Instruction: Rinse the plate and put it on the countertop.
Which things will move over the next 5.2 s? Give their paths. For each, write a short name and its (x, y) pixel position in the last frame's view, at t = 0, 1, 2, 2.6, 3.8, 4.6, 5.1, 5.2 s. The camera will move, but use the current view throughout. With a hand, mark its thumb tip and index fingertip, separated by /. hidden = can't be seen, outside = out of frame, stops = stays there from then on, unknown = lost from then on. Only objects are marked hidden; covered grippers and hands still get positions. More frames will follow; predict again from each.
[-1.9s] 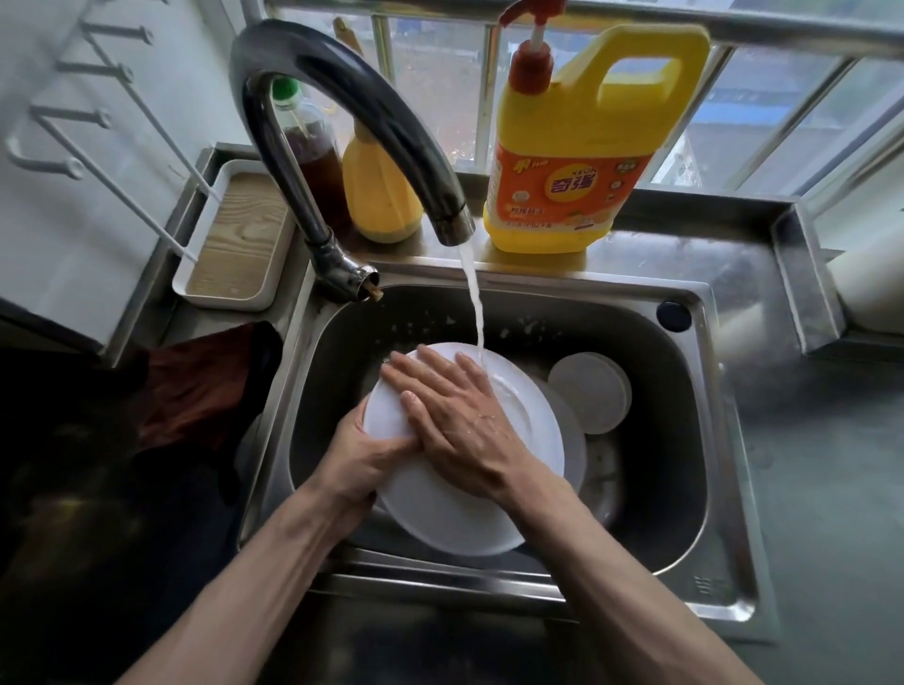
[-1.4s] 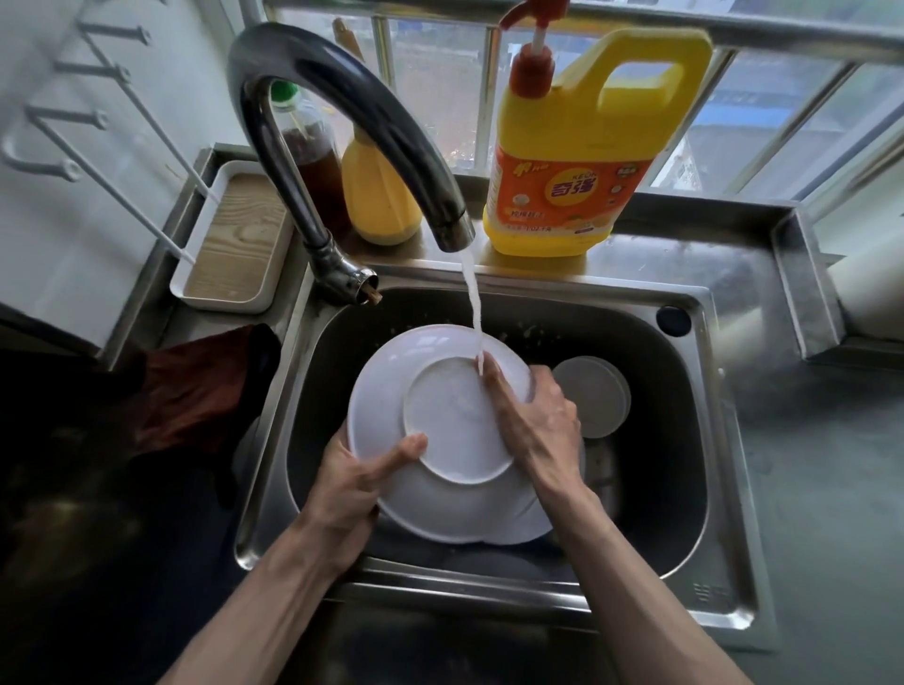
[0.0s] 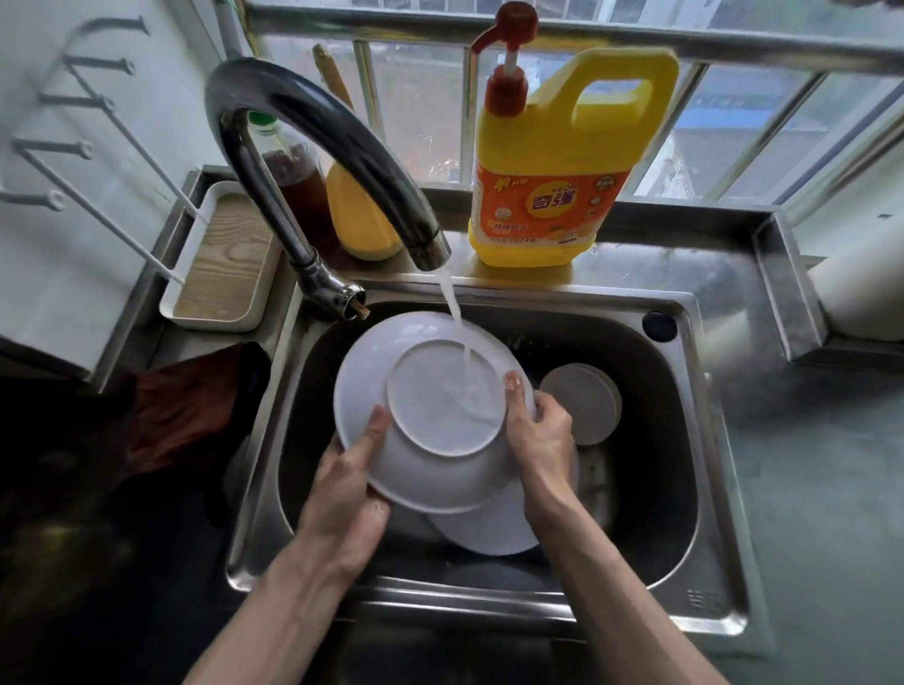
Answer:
white round plate: (435, 411) (445, 437) (425, 418) (456, 427) (439, 445) (445, 427) (426, 408) (431, 415)
left hand: (387, 412)/(392, 396) (392, 373)/(413, 368) (394, 405)/(376, 376) (435, 373)/(382, 333) (400, 419)/(418, 414) (387, 384)/(422, 391) (384, 399)/(405, 392) (388, 405)/(412, 402)
right hand: (517, 370)/(508, 401) (404, 392)/(387, 346) (488, 365)/(494, 374) (512, 366)/(508, 359) (511, 374)/(494, 390) (427, 428)/(406, 388) (464, 419)/(461, 405) (445, 444)/(440, 431)

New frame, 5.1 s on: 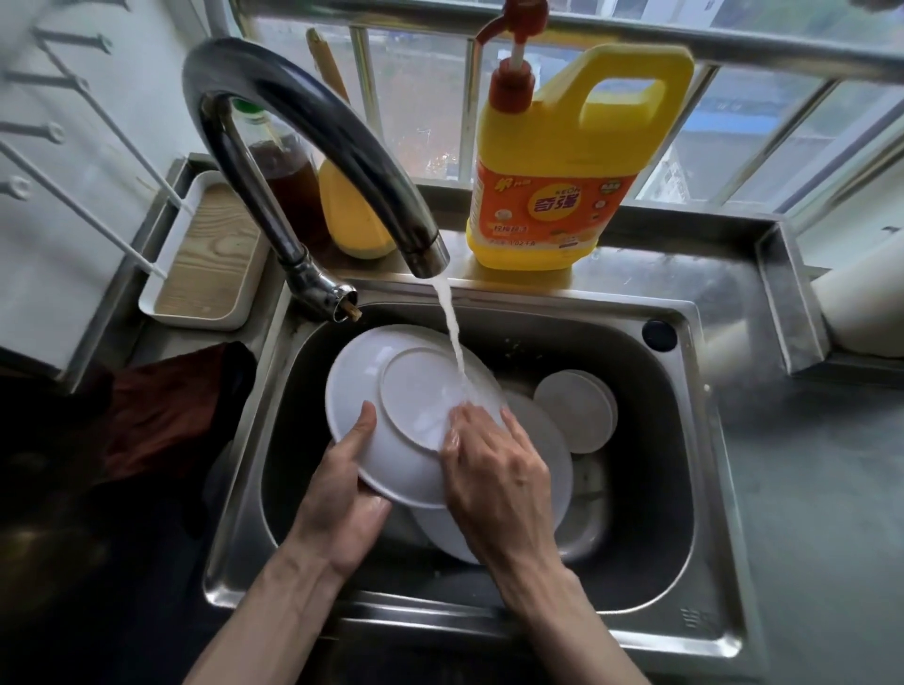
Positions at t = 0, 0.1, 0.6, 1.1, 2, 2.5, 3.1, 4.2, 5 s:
white round plate: (418, 415) (423, 422) (417, 432) (441, 468) (434, 495) (428, 488) (383, 431) (466, 417) (495, 434)
left hand: (375, 406)/(396, 397) (378, 411)/(404, 408) (356, 423)/(390, 416) (408, 417)/(397, 395) (374, 413)/(390, 420) (373, 423)/(395, 427) (360, 442)/(372, 420) (400, 414)/(392, 398) (426, 427)/(409, 410)
right hand: (458, 428)/(454, 412) (437, 454)/(432, 439) (448, 391)/(514, 350) (495, 360)/(484, 371) (495, 393)/(486, 411) (505, 381)/(490, 426) (478, 428)/(491, 404) (537, 416)/(529, 423) (581, 401)/(561, 432)

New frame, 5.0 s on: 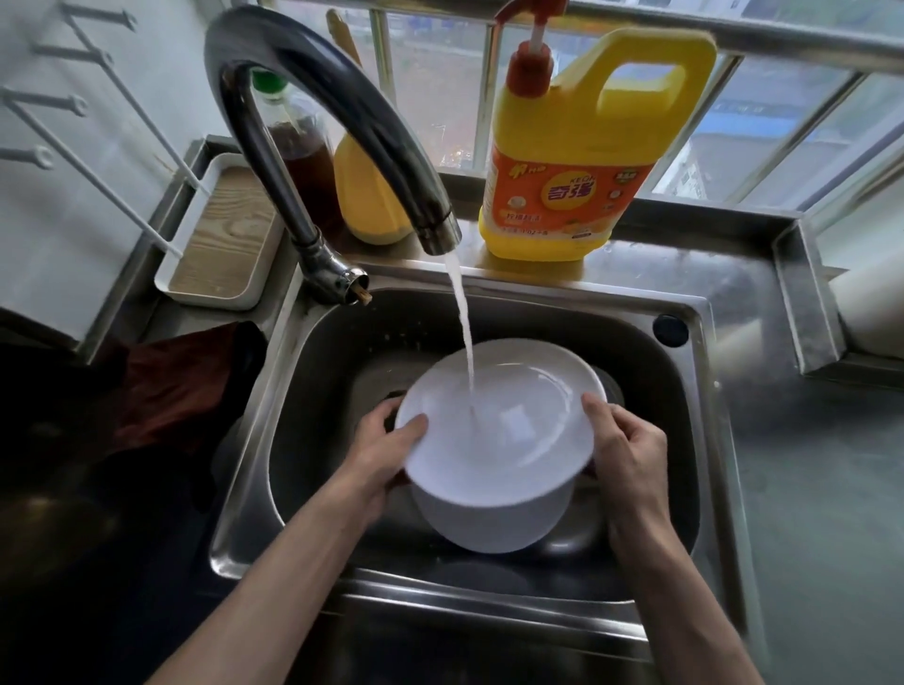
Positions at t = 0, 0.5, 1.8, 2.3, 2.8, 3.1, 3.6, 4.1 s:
white round plate: (500, 422) (420, 409) (415, 396) (457, 432) (503, 438) (484, 400) (505, 413) (437, 433)
left hand: (432, 414)/(416, 397) (370, 422)/(364, 379) (366, 433)/(382, 352) (432, 487)/(423, 397) (437, 413)/(439, 392) (421, 401)/(418, 362) (448, 391)/(451, 402) (447, 443)/(408, 384)
right hand: (588, 392)/(567, 423) (507, 430)/(506, 415) (519, 372)/(497, 375) (524, 406)/(507, 408) (580, 406)/(560, 406) (571, 399)/(570, 384) (576, 372)/(574, 353) (536, 413)/(538, 392)

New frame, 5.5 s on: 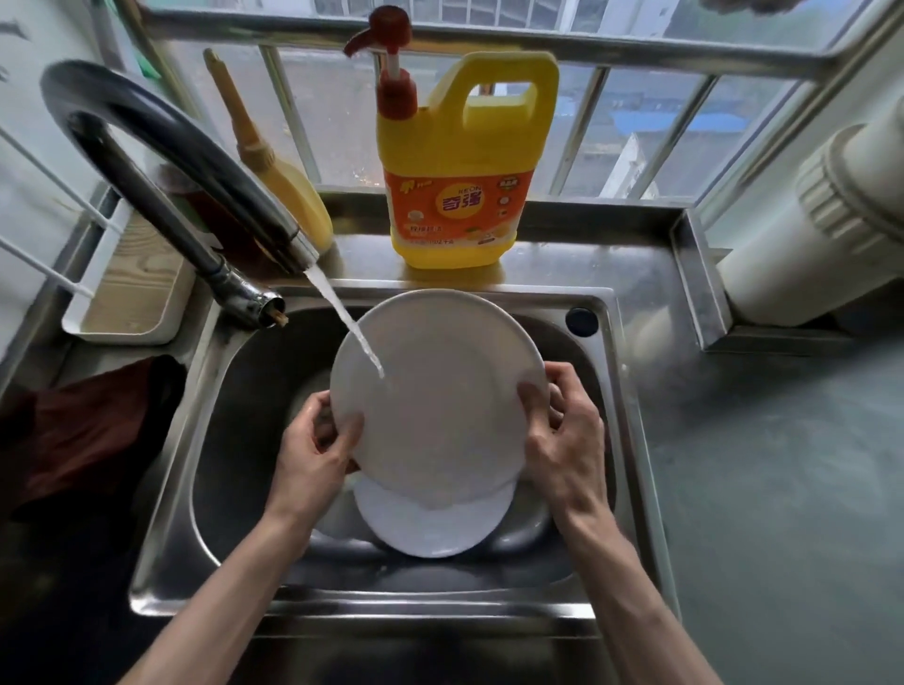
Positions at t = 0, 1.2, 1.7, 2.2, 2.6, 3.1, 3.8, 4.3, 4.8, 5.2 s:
white round plate: (439, 398) (574, 378) (709, 437) (754, 457) stops
white round plate: (434, 480) (434, 480) (434, 480) (434, 480) (434, 480) (434, 480) (414, 469) (437, 389) (380, 429) (379, 442)
left hand: (361, 413)/(356, 397) (503, 378)/(485, 336) (668, 436)/(645, 386) (488, 444)/(502, 431) (347, 484)/(350, 460) (357, 482)/(357, 443) (338, 477)/(338, 434) (340, 445)/(335, 432) (315, 408)/(294, 406) (321, 428)/(333, 425)
right hand: (525, 376)/(525, 378) (694, 387)/(714, 375) (815, 461)/(849, 450) (669, 409)/(697, 372) (488, 474)/(521, 441) (501, 476)/(516, 456) (472, 471)/(487, 452) (505, 400)/(513, 378) (446, 436)/(463, 426) (423, 409)/(448, 359)

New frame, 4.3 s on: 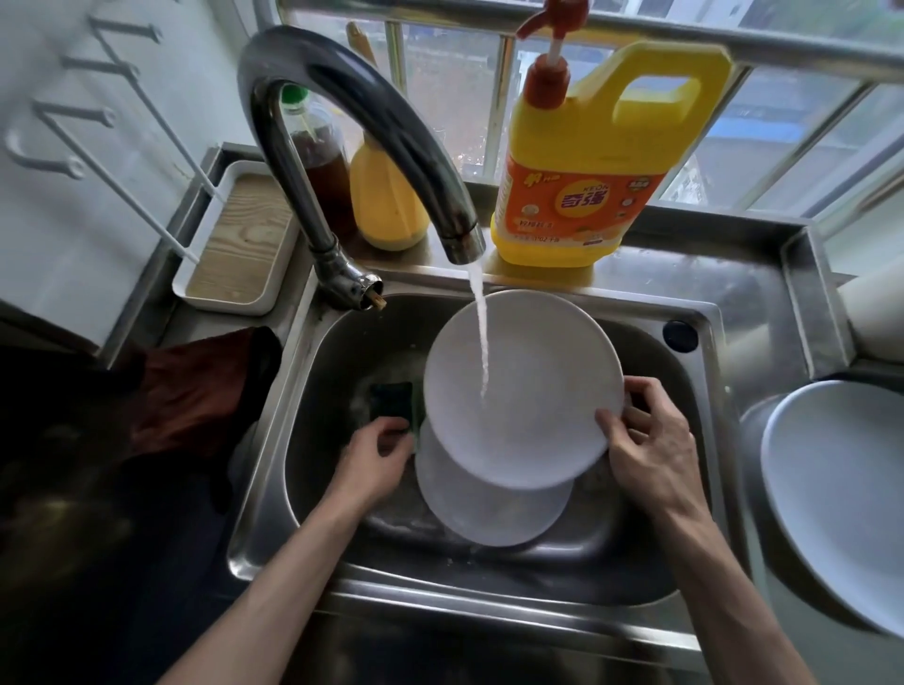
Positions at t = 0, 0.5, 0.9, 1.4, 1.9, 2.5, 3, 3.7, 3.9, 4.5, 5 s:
white round plate: (523, 390) (463, 423) (460, 436) (467, 435) (457, 421) (466, 421) (477, 422) (486, 434) (490, 410) (476, 453) (460, 436)
left hand: (415, 434)/(408, 420) (404, 395)/(381, 391) (408, 416)/(415, 413) (381, 397)/(409, 405) (373, 385)/(402, 391) (417, 400)/(407, 396) (384, 348)/(390, 386) (401, 369)/(405, 395) (432, 414)/(414, 389) (413, 389)/(417, 391) (394, 395)/(388, 388)
right hand: (596, 409)/(607, 387) (529, 438)/(545, 430) (508, 408)/(537, 360) (461, 401)/(472, 348) (471, 396)/(493, 344) (521, 371)/(533, 369) (542, 391)/(546, 373) (576, 385)/(549, 402) (581, 397)/(571, 391) (540, 385)/(538, 395) (522, 431)/(540, 409)

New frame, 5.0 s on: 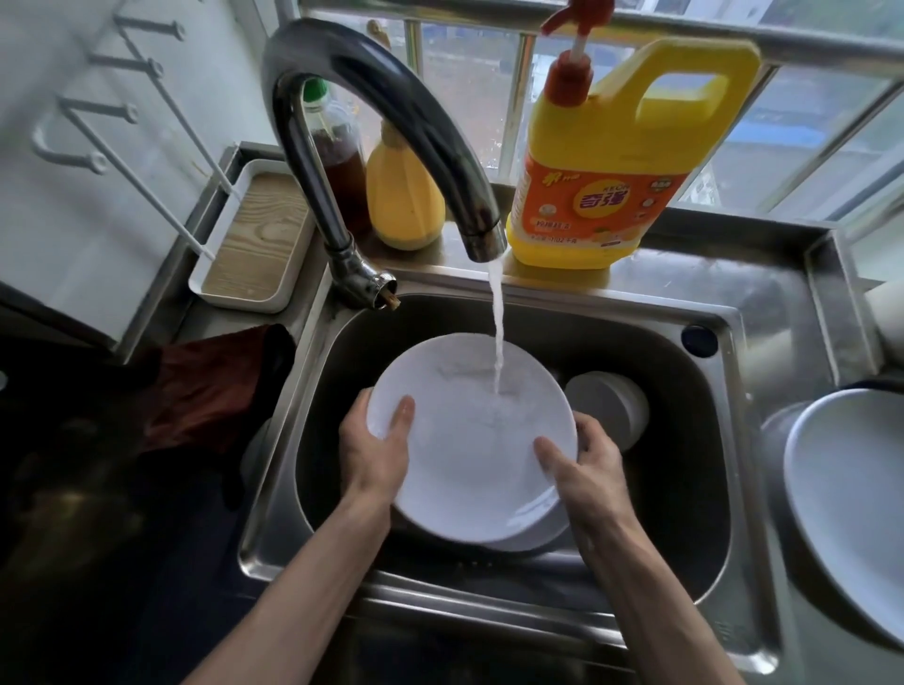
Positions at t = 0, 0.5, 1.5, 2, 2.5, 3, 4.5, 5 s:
white round plate: (472, 438) (485, 436) (497, 449) (492, 421) (481, 421) (476, 416) (464, 426) (481, 422)
left hand: (406, 395)/(400, 389) (423, 411)/(410, 379) (429, 427)/(411, 389) (418, 441)/(400, 408) (428, 440)/(412, 419) (393, 388)/(400, 399) (403, 414)/(417, 396) (431, 399)/(414, 390)
right hand: (535, 435)/(554, 412) (581, 397)/(556, 414) (562, 390)/(563, 387) (553, 402)/(554, 404) (552, 412)/(555, 403) (533, 403)/(535, 407) (548, 395)/(537, 390) (577, 388)/(533, 427)

